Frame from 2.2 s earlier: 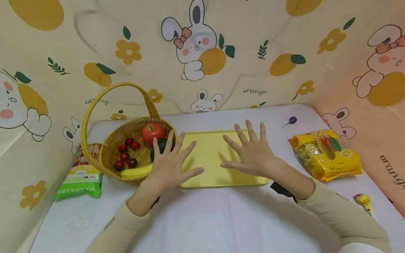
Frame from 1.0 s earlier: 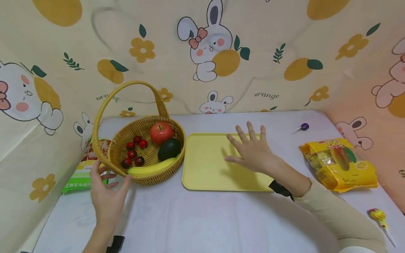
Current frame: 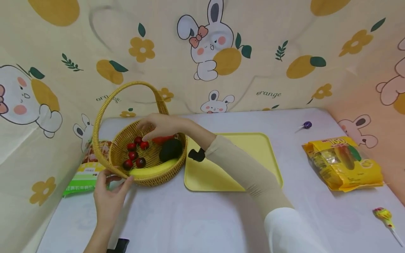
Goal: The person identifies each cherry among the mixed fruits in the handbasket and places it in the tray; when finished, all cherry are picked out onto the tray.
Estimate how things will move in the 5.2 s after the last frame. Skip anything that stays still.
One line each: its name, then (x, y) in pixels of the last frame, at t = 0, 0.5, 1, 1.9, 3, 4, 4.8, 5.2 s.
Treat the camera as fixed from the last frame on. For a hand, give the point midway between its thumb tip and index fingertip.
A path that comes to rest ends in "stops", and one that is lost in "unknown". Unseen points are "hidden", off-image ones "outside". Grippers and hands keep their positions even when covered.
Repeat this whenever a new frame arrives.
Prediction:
dark red cherry: (140, 162) (140, 162) (141, 164) (155, 129) (195, 139) stops
right hand: (143, 135) (136, 156) (137, 164) (157, 134) (199, 141) (192, 121) (125, 160) (127, 164)

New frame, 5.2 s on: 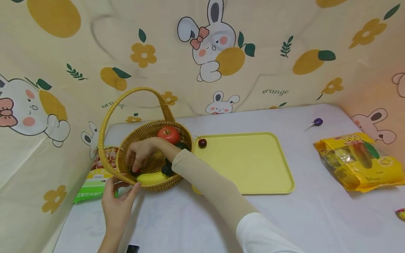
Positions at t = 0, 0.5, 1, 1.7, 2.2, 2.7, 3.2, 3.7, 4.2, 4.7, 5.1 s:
dark red cherry: (136, 172) (134, 175) (133, 175) (142, 147) (208, 130) (216, 139) (215, 141) stops
right hand: (134, 169) (134, 173) (134, 173) (142, 150) (208, 126) (218, 140) (217, 142) (217, 143) (202, 132) (140, 146) (132, 158)

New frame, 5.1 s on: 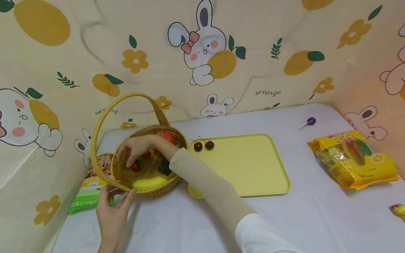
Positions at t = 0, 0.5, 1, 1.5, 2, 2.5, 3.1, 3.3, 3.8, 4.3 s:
red cherry: (135, 167) (135, 174) (136, 176) (140, 175) (160, 133) (216, 134) (220, 142) stops
right hand: (126, 164) (133, 172) (137, 176) (141, 176) (160, 135) (216, 136) (223, 143) (223, 144) (167, 134) (125, 157)

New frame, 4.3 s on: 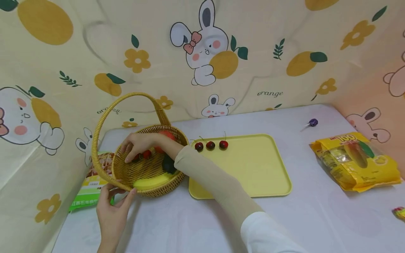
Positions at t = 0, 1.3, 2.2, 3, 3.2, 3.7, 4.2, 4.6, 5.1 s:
red cherry: (135, 159) hidden (134, 176) (208, 133) (224, 138) (225, 148) (204, 160) (206, 160) (202, 163)
right hand: (126, 157) (131, 179) (137, 178) (206, 136) (224, 139) (224, 148) (204, 162) (206, 162) (202, 165)

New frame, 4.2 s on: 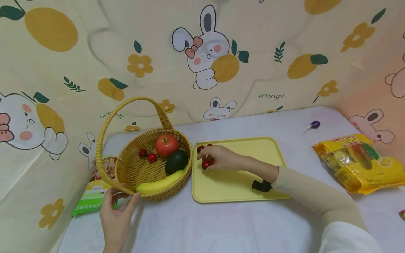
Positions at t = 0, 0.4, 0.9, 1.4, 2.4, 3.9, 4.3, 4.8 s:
right hand: (206, 165) (208, 164) (205, 168) (209, 155) (214, 148) (132, 157) (137, 163) (148, 181)

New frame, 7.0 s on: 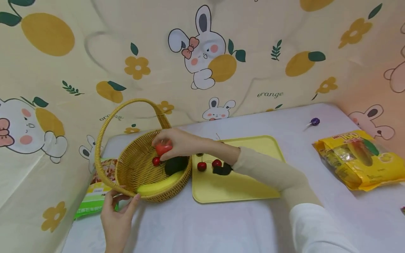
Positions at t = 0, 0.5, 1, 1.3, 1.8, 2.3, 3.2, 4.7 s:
red cherry: (156, 162) (156, 162) (156, 162) (156, 162) (152, 169) (148, 178) (222, 148) (228, 163)
right hand: (162, 154) (137, 175) (129, 169) (132, 175) (144, 182) (149, 180) (220, 152) (229, 164)

